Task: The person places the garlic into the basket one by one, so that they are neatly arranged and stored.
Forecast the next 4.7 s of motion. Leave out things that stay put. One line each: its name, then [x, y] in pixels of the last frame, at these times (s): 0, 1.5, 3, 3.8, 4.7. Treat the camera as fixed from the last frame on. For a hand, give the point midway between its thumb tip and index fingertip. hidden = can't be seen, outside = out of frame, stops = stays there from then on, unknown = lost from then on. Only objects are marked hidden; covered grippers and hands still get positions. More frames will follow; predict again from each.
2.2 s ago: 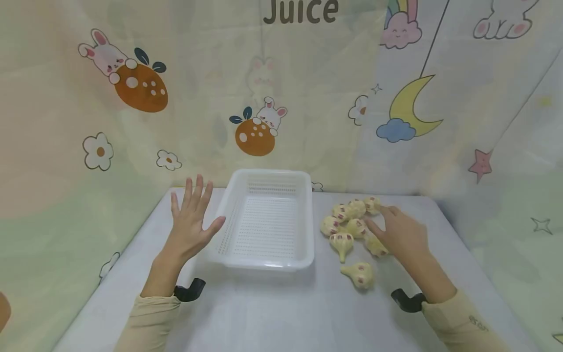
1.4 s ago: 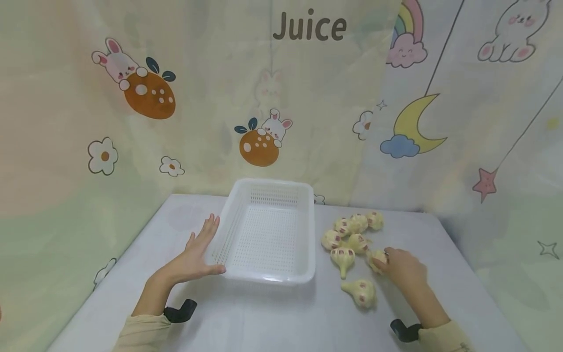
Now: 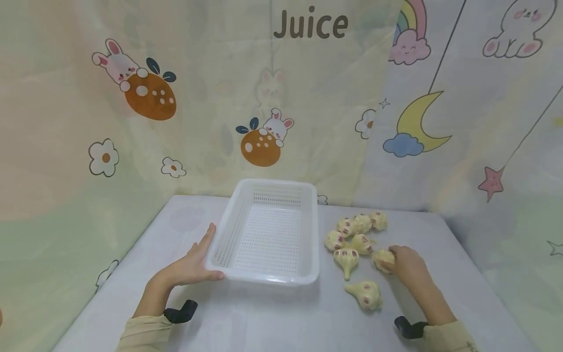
pale garlic bulb with purple marks: [384, 260] [389, 260] [390, 247] [350, 216] [315, 200]
right hand: [390, 258] [396, 261] [397, 250] [358, 220] [322, 203]

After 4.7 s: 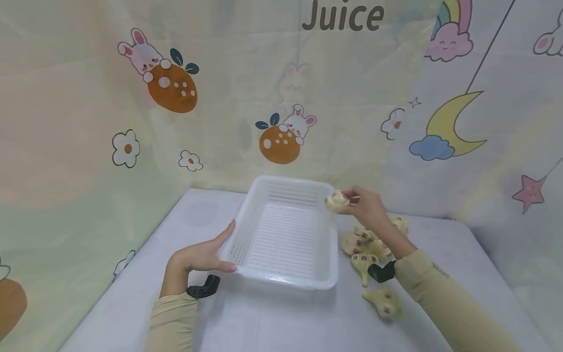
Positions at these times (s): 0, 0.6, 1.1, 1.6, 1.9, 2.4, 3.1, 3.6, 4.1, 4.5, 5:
pale garlic bulb with purple marks: [337, 201] [316, 191] [303, 192] [294, 192] [291, 193] [288, 195] [283, 202] [278, 206] [276, 209] stops
right hand: [343, 205] [322, 195] [309, 194] [300, 194] [297, 195] [294, 197] [288, 205] [285, 209] [282, 210] stops

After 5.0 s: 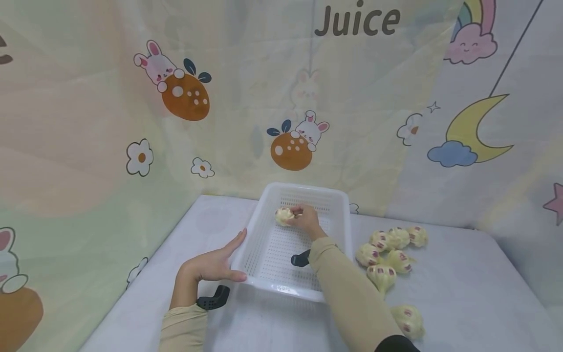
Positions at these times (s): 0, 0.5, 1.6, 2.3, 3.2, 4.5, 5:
left hand: [248, 253] [248, 253] [246, 239] [253, 235] stops
right hand: [291, 218] [289, 217] [298, 199] [341, 188] [420, 215] [426, 231] [427, 232]

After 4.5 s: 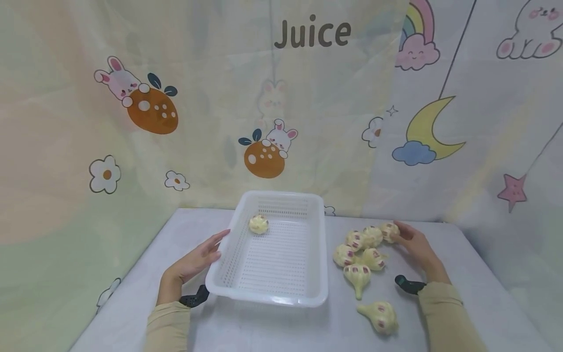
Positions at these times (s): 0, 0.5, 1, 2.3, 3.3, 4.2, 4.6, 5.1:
pale garlic bulb with purple marks: [390, 233] [390, 232] [391, 233] [397, 232] [397, 224] [391, 222] [388, 222] [386, 222]

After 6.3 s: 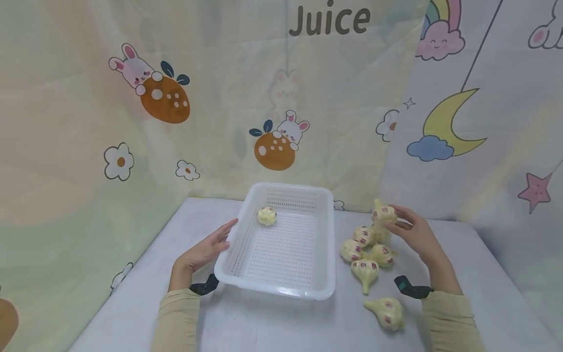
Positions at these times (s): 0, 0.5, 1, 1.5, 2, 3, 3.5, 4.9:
pale garlic bulb with purple marks: [384, 215] [375, 215] [366, 217] [358, 219] [344, 217] [322, 209] [309, 201] [293, 208]
right hand: [393, 214] [383, 215] [375, 216] [364, 220] [348, 217] [326, 210] [314, 202] [298, 209]

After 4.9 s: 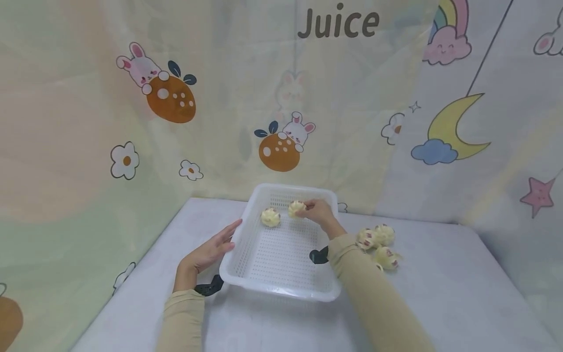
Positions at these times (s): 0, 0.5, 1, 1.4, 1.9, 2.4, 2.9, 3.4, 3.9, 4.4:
pale garlic bulb with purple marks: [297, 209] [295, 210] [292, 216] [292, 217] stops
right hand: [303, 210] [300, 210] [298, 215] [298, 218] [296, 220] [295, 219] [296, 219] [296, 219] [298, 214] [308, 201]

